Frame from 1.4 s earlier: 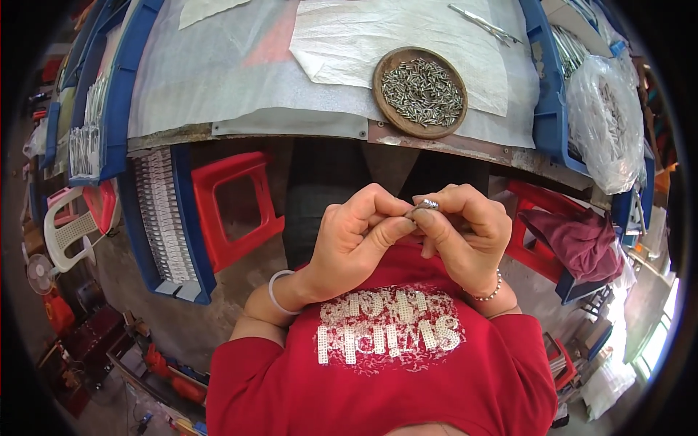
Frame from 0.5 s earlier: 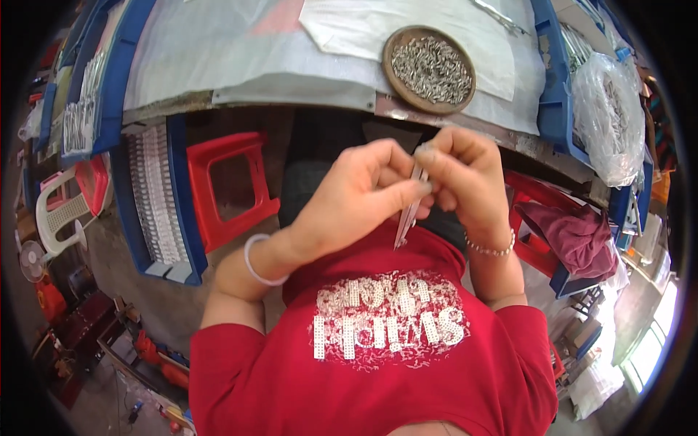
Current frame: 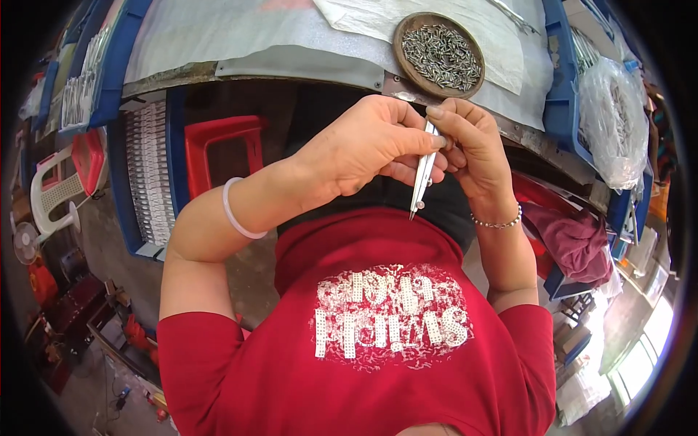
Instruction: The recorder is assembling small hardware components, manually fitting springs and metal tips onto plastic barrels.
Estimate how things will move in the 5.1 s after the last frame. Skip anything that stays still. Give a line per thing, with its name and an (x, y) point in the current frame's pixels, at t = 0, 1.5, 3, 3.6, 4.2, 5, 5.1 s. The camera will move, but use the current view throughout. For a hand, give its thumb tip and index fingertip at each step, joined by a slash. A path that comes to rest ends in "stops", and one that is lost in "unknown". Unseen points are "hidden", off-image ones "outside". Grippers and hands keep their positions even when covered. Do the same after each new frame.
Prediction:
silver drafting compass: (424, 166) (395, 26) (487, 184) (434, 182) (440, 184) (445, 194) (444, 194)
left hand: (440, 134)/(435, 139) (387, 51)/(391, 35) (495, 154)/(494, 187) (441, 146)/(447, 178) (446, 155)/(452, 186) (453, 167)/(455, 198) (452, 168)/(455, 198)
right hand: (436, 107)/(443, 124) (388, 23)/(401, 23) (487, 222)/(490, 185) (632, 156)/(635, 149) (626, 154)/(628, 150) (619, 152)/(620, 149) (618, 155)/(619, 152)

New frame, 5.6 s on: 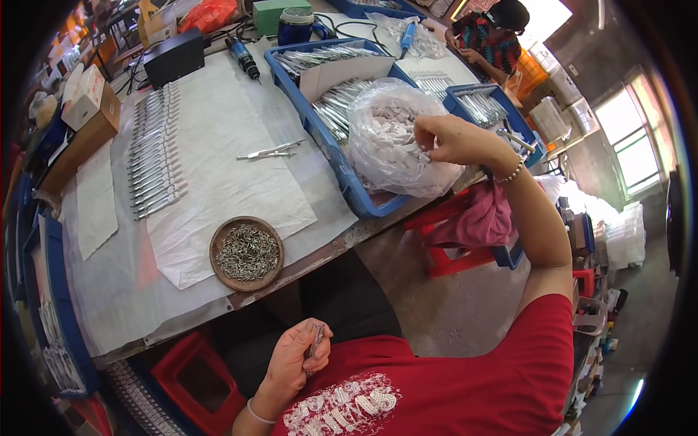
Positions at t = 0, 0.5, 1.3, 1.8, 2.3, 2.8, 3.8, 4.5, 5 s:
silver drafting compass: (316, 340) (315, 322) (288, 328) (291, 346) (279, 344) (278, 339) (254, 341) (250, 339) (250, 331)
white plastic compass cap: (425, 154) (354, 281) (294, 307) (284, 318) (280, 319) (272, 312) (247, 311) (243, 311) (243, 304)
left hand: (307, 322)/(327, 336) (325, 320)/(319, 311) (282, 317)/(299, 315) (276, 318)/(306, 325) (272, 312)/(299, 317) (264, 304)/(286, 312) (232, 312)/(258, 317) (229, 314)/(255, 316) (228, 307)/(254, 310)
right hand: (434, 150)/(428, 143) (363, 289)/(368, 243) (304, 312)/(292, 266) (262, 244)/(249, 254) (243, 260)/(242, 268) (233, 248)/(230, 257) (260, 234)/(254, 225) (244, 248)/(241, 242) (256, 301)/(257, 296)

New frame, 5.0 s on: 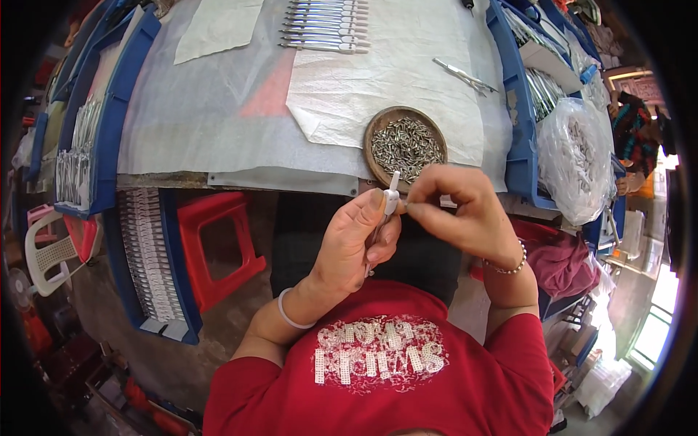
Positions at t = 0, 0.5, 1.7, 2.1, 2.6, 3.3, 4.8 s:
silver drafting compass: (378, 231) (389, 225) (389, 251) (390, 246) (382, 247) hidden (375, 250)
white plastic compass cap: (390, 198) (396, 199) (402, 210) (403, 198) (396, 211) hidden (391, 212)
small metal screw: hidden hidden hidden hidden hidden (430, 133) (414, 165)
left hand: (372, 192)/(397, 211) (384, 199)/(395, 217) (392, 218)/(416, 214) (384, 204)/(408, 220) (378, 209)/(408, 223) unknown
right hand: (418, 205)/(422, 201) (415, 212)/(419, 207) (403, 217)/(394, 212) (400, 202)/(393, 205) (436, 159)/(438, 153) (437, 134)/(436, 130) (428, 168)/(419, 159)

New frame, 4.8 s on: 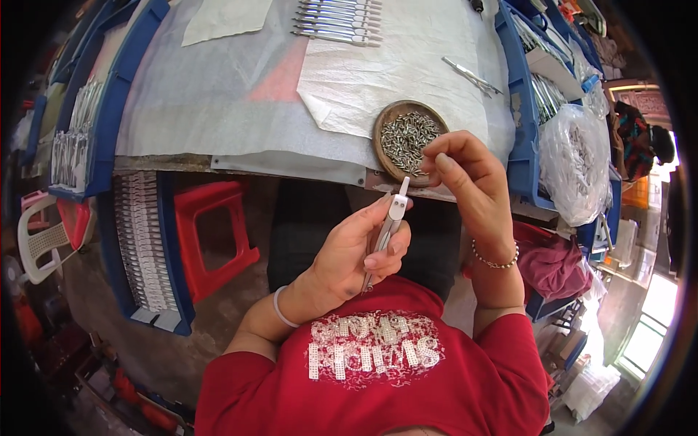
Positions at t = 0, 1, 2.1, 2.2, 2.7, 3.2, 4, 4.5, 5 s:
silver drafting compass: (383, 240) (317, 46) (333, 47) stops
white plastic compass cap: (399, 203) (354, 50) (370, 52) stops
bunch of silver compass legs: hidden hidden hidden hidden hidden (110, 89) (108, 88) (103, 86) (109, 34)
left hand: (384, 201)/(406, 206) (280, 169)/(295, 134) (253, 243)/(280, 202) (182, 236)/(197, 214) (98, 93)/(99, 87) (110, 99)/(105, 97) (108, 98)/(106, 93) (96, 93)/(99, 87) (102, 43)/(103, 44)
right hand: (440, 160)/(430, 151) (356, 50)/(356, 43) (300, 224)/(293, 211) (305, 239)/(301, 228) (315, 235)/(317, 230) (313, 226)/(317, 221) (311, 225)/(315, 219) (312, 224)/(314, 219) (309, 218)/(311, 216)

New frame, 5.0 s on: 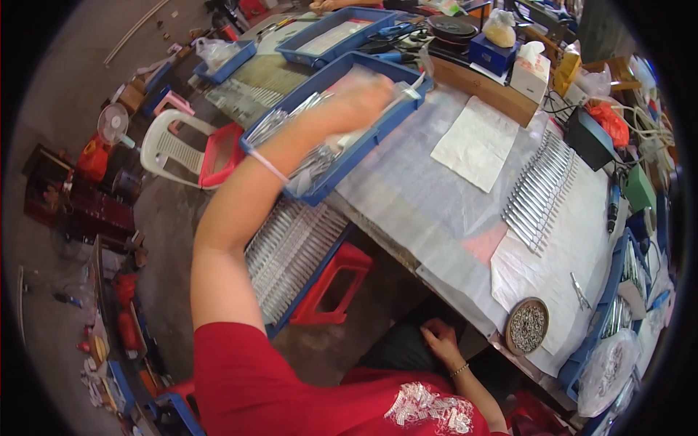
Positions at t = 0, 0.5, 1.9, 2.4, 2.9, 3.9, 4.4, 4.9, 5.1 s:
bunch of silver compass legs: (390, 96) (434, 198) (421, 195) stops
silver compass leg with needle tip: hidden hidden (478, 384) (460, 396) (465, 398) (455, 386) (451, 370) (453, 376) (467, 378)
silver compass leg with clamp: (579, 293) (579, 293) (579, 293) (579, 293) (579, 293) (579, 293) (566, 325) (543, 366) (530, 385)
left hand: (383, 98)/(378, 96) (424, 197)/(431, 187) (482, 386)/(493, 372) (464, 392)/(466, 390) (468, 397)/(470, 398) (462, 381)/(465, 384) (444, 379)/(451, 369) (446, 373)/(452, 370) (464, 376)/(471, 376)
right hand: (424, 330)/(425, 329) (432, 353)/(433, 347) (504, 381)/(501, 377) (481, 384)/(478, 382) (479, 385)/(479, 386) (501, 382)/(502, 376) (583, 288)/(582, 285) (577, 328)/(580, 324) (526, 389)/(531, 380)

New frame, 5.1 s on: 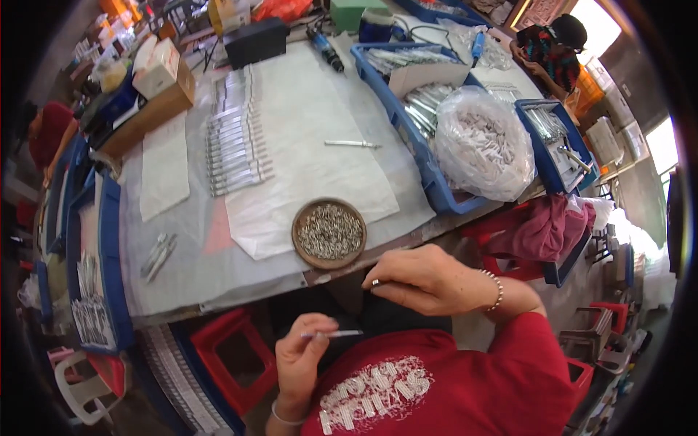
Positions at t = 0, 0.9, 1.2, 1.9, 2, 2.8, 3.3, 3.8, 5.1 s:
silver compass leg with needle tip: (332, 334) (347, 322) (350, 328) (359, 332) (360, 334) (370, 316) (381, 312) (364, 325) (369, 319)
silver compass leg with clamp: (376, 283) (355, 312) (359, 316) (362, 324) (363, 325) (373, 313) (384, 311) (368, 323) (374, 317)
left hand: (326, 336)/(332, 328) (354, 327)/(350, 322) (355, 328)/(352, 326) (349, 307)/(353, 306) (349, 308)/(354, 309) (364, 293)/(383, 306) (377, 295)/(395, 307) (356, 308)/(376, 318) (356, 301)/(386, 308)
right hand: (382, 288)/(372, 277) (354, 317)/(354, 312) (355, 322)/(356, 316) (343, 290)/(355, 294) (345, 292)/(356, 297) (387, 287)/(385, 293) (474, 275)/(467, 260) (499, 162)/(502, 142) (519, 169)/(529, 153)

